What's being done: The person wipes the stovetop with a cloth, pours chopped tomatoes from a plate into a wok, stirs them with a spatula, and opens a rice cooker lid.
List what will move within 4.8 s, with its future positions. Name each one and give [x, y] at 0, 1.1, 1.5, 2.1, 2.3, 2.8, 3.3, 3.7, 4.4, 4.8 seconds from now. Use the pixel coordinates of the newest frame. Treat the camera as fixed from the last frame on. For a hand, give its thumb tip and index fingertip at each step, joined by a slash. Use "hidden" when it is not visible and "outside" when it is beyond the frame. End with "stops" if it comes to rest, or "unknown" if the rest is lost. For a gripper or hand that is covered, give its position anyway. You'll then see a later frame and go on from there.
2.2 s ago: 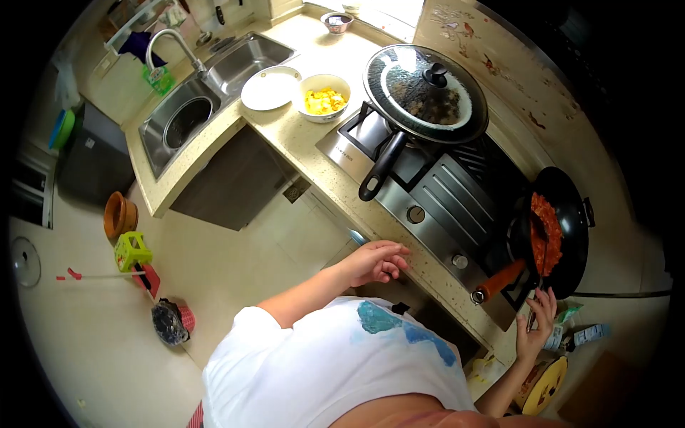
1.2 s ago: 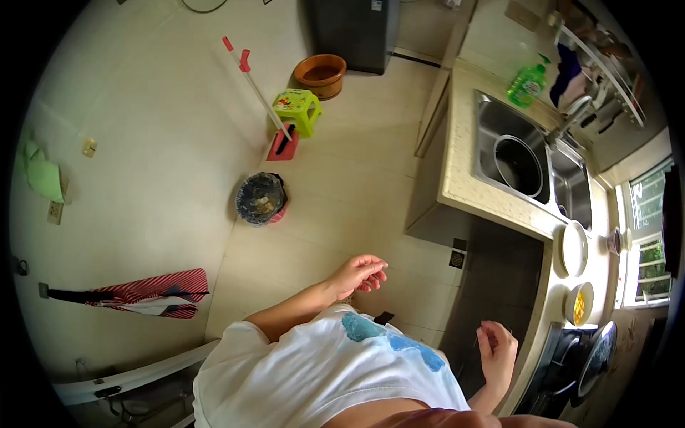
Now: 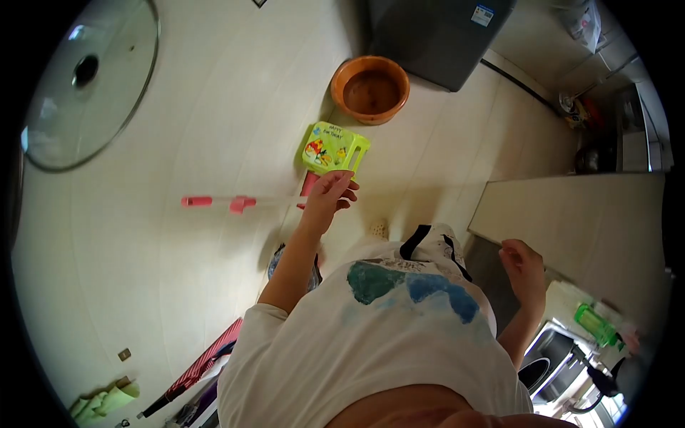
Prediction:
left hand: [346, 178]/[353, 176] [313, 57]/[317, 62] [335, 62]/[337, 68] [335, 28]/[335, 36] [335, 28]/[335, 35] [334, 33]/[335, 40] [330, 30]/[331, 37] [333, 31]/[333, 38] [372, 83]/[373, 91] [405, 239]/[405, 238]
right hand: [503, 254]/[504, 246] outside outside outside outside outside outside outside outside [364, 115]/[354, 125]

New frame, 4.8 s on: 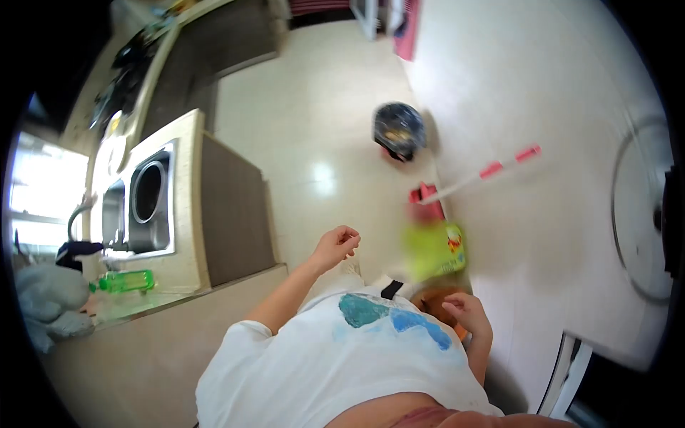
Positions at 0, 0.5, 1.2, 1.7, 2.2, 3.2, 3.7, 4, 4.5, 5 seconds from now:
metal spatula: hidden hidden hidden hidden [141, 21] [130, 26] [127, 31] [131, 23] [131, 22] [125, 32]
left hand: [359, 238]/[357, 238] [296, 174]/[296, 177] [236, 74]/[236, 80] [222, 40]/[223, 44] [197, 42]/[198, 46] [158, 63]/[159, 65] [159, 57]/[159, 60] [163, 57]/[163, 59] [163, 59]/[164, 62] [165, 63]/[166, 65]
right hand: [449, 307]/[451, 295] [378, 160]/[377, 156] [323, 43]/[322, 44] [297, 18]/[297, 18] outside [141, 18]/[139, 18] [135, 26]/[134, 26] [142, 15]/[138, 16] [132, 17]/[133, 15] [132, 24]/[131, 23]

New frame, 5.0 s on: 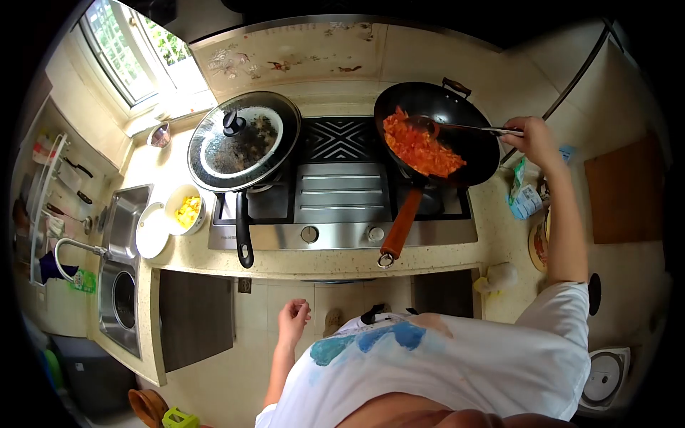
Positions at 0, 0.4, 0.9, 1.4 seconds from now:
metal spatula: [462, 127] [450, 121] [472, 153] [471, 159]
left hand: [307, 305]/[306, 302] [318, 299]/[316, 296] [318, 297]/[317, 295] [315, 303]/[316, 300]
right hand: [504, 138]/[510, 130] [483, 135]/[485, 125] [506, 171]/[505, 162] [504, 194]/[505, 180]

